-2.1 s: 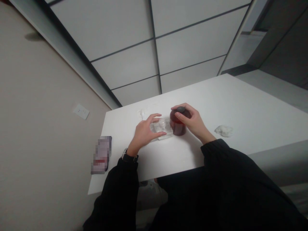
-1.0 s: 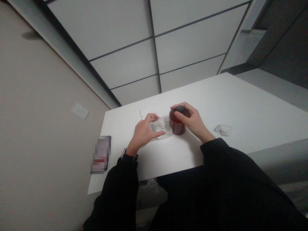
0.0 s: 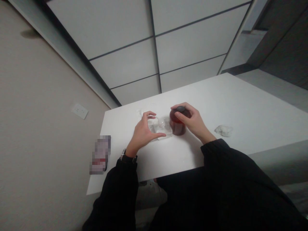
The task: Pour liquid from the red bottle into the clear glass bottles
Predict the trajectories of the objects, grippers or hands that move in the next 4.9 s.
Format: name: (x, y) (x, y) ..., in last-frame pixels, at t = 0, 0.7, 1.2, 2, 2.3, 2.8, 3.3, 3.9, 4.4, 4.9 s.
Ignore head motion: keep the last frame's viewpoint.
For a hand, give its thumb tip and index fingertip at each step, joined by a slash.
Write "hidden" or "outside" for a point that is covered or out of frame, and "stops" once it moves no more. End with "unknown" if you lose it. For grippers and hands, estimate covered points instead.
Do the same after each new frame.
small black bottle cap: (181, 109) (181, 109) (181, 109) (181, 109) (181, 109) (181, 109) hidden hidden hidden (171, 98)
white spray pump with tube: (162, 123) (155, 113) (153, 110) (150, 109) hidden hidden hidden hidden hidden hidden
left hand: (166, 134)/(155, 115) (159, 118)/(159, 108) (156, 114)/(155, 103) (152, 108)/(151, 105) (177, 102)/(184, 97) (181, 112)/(186, 112) (182, 114)/(199, 111) (190, 105)/(174, 111) (184, 115)/(182, 110) (172, 103)/(175, 100)
right hand: (172, 113)/(173, 110) (172, 113)/(172, 110) (173, 113)/(172, 111) (173, 113)/(172, 109) (172, 119)/(173, 109) (172, 119)/(173, 111) (172, 121)/(173, 110) stops

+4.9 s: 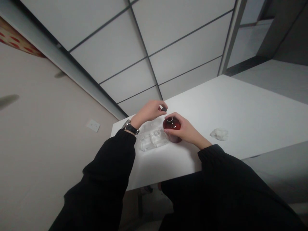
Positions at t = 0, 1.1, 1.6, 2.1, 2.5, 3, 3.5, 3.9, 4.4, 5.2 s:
red bottle: (172, 130) (174, 129) (182, 130) (181, 131) (173, 141) (172, 152) (172, 152) (172, 152) (172, 152) (169, 149)
small black bottle cap: (164, 109) hidden (172, 120) stops
square clear glass bottle: (146, 142) (146, 142) (146, 142) (146, 142) (147, 142) (139, 150) (139, 157) (138, 158) (135, 156) (142, 151)
right hand: (164, 130)/(166, 120) (166, 130)/(167, 119) (174, 131)/(175, 120) (174, 136)/(179, 114) (166, 154)/(168, 127) (166, 167)/(165, 140) (182, 189)/(184, 201) (175, 198)/(166, 193) (186, 140)/(182, 132) (163, 161)/(167, 142)

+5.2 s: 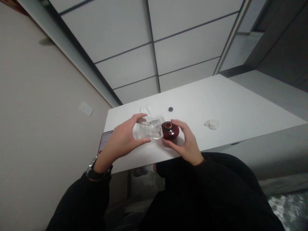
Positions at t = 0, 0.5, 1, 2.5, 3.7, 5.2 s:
square clear glass bottle: (147, 130) (150, 126) (150, 126) (151, 126) (152, 126) (155, 125)
left hand: (151, 140)/(146, 116) (153, 136)/(152, 111) (152, 135)/(155, 110) (156, 133)/(159, 113) (157, 132)/(160, 113) (159, 130)/(163, 114)

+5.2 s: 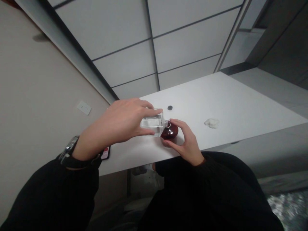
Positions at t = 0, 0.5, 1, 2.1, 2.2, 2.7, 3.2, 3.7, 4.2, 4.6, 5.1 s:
square clear glass bottle: (153, 123) (154, 123) (155, 122) (159, 122) (159, 123) (159, 123) (161, 123) (163, 121) (165, 120) (166, 119) (168, 119)
left hand: (157, 128)/(161, 113) (158, 128)/(162, 113) (158, 128)/(161, 115) (161, 127)/(163, 117) (163, 127)/(163, 118) (162, 127)/(162, 117) (165, 126)/(165, 116) (170, 125)/(167, 118) (176, 124)/(171, 118) (179, 124)/(172, 119) (183, 124)/(173, 120)

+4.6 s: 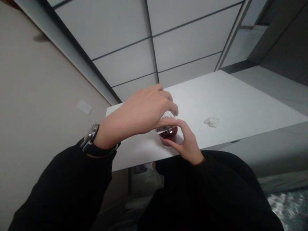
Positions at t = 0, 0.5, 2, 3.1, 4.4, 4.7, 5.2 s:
red bottle: (169, 133) (168, 134) (167, 134) (169, 130) (175, 127) (172, 128) (170, 129)
square clear glass bottle: (167, 118) (169, 118) (171, 117) (139, 127) hidden hidden hidden
square clear glass bottle: hidden hidden hidden (155, 122) (145, 124) (143, 129) (147, 126)
left hand: (180, 122)/(173, 118) (184, 122)/(174, 119) (184, 123)/(175, 120) (137, 133)/(134, 121) (150, 133)/(137, 116) (146, 135)/(136, 118) (152, 134)/(144, 111)
right hand: (163, 138)/(168, 121) (162, 138)/(169, 120) (161, 138)/(167, 121) (166, 136)/(171, 119) (172, 133)/(177, 116) (170, 135)/(174, 118) (167, 137)/(171, 118)

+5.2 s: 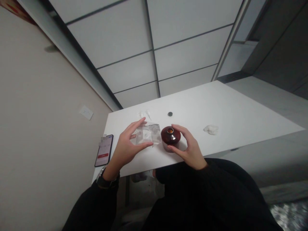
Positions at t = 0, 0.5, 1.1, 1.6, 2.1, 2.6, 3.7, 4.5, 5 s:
square clear glass bottle: (148, 134) (149, 132) (150, 130) (150, 129) (149, 128) (150, 127) (151, 127) (155, 127) (156, 128)
left hand: (153, 142)/(146, 119) (155, 141)/(151, 120) (157, 139)/(155, 116) (157, 139)/(157, 116) (156, 138)/(156, 115) (157, 137)/(157, 114) (157, 135)/(159, 113) (161, 135)/(163, 115) (160, 134)/(164, 116)

